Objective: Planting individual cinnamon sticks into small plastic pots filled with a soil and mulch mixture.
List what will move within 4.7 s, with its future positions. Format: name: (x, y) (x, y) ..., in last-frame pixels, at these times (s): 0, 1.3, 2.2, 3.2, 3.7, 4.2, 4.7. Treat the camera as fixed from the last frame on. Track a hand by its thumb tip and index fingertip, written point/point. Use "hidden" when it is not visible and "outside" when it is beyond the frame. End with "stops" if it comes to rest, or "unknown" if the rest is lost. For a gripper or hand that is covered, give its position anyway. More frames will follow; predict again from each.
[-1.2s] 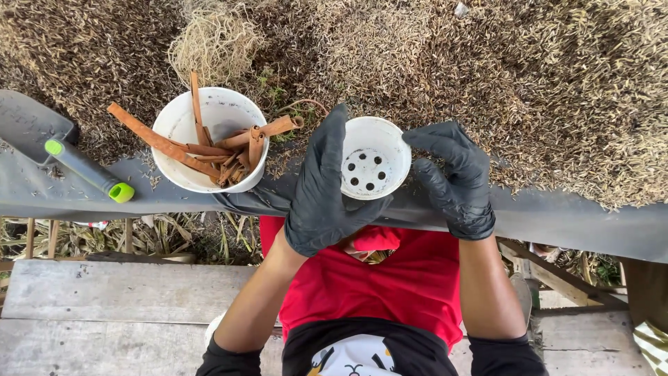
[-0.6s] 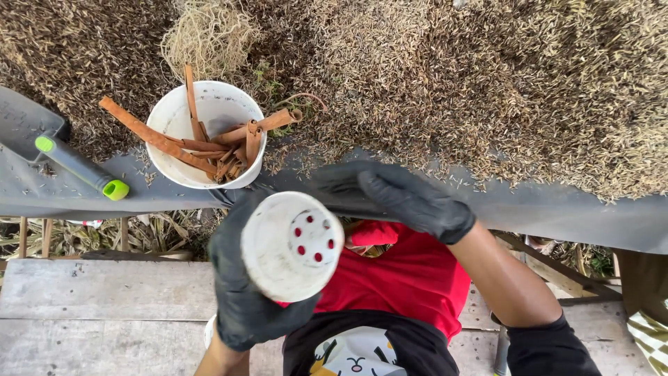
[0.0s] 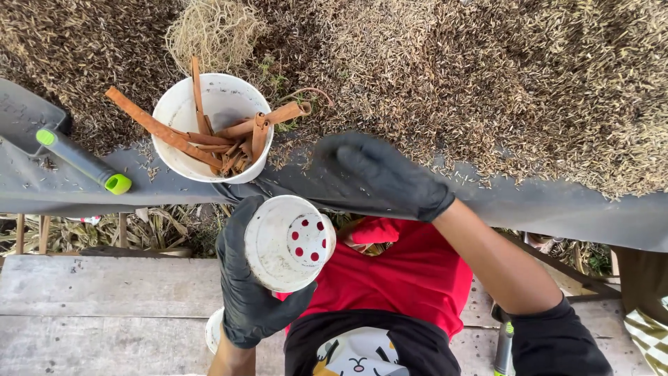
small white plastic pot with drainage holes: (289, 243) (320, 238) (370, 168) (378, 148) stops
left hand: (312, 272)/(245, 212) (336, 268)/(288, 210) (391, 207)/(327, 129) (393, 184)/(342, 107) stops
right hand: (342, 154)/(315, 157) (392, 169)/(365, 158) (446, 128)/(409, 121) (464, 155)/(507, 71) (466, 73)/(481, 6) (455, 155)/(431, 153) (469, 128)/(431, 131)

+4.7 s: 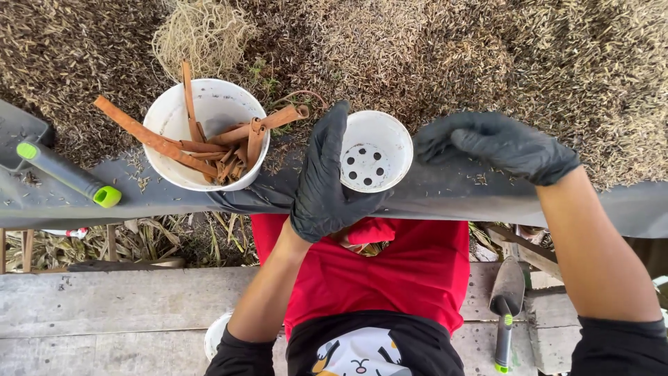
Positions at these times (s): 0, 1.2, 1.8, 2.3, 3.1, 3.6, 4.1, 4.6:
small white plastic pot with drainage holes: (375, 151) (452, 141) (449, 141) stops
handful of soil and mulch mix: hidden hidden hidden hidden (465, 61) (490, 47) (469, 84) (451, 107)
left hand: (388, 188)/(340, 112) (457, 179)/(424, 100) (453, 179)/(422, 100) (416, 163)/(389, 79) (389, 152)/(373, 80) (414, 160)/(379, 80) (455, 181)/(401, 88) (448, 178)/(391, 94)
right hand: (464, 126)/(426, 130) (442, 118)/(451, 33) (448, 105)/(453, 46) (442, 106)/(456, 39) (462, 66)/(460, 47) (492, 27)/(474, 20) (469, 74)/(455, 54) (427, 111)/(420, 88)

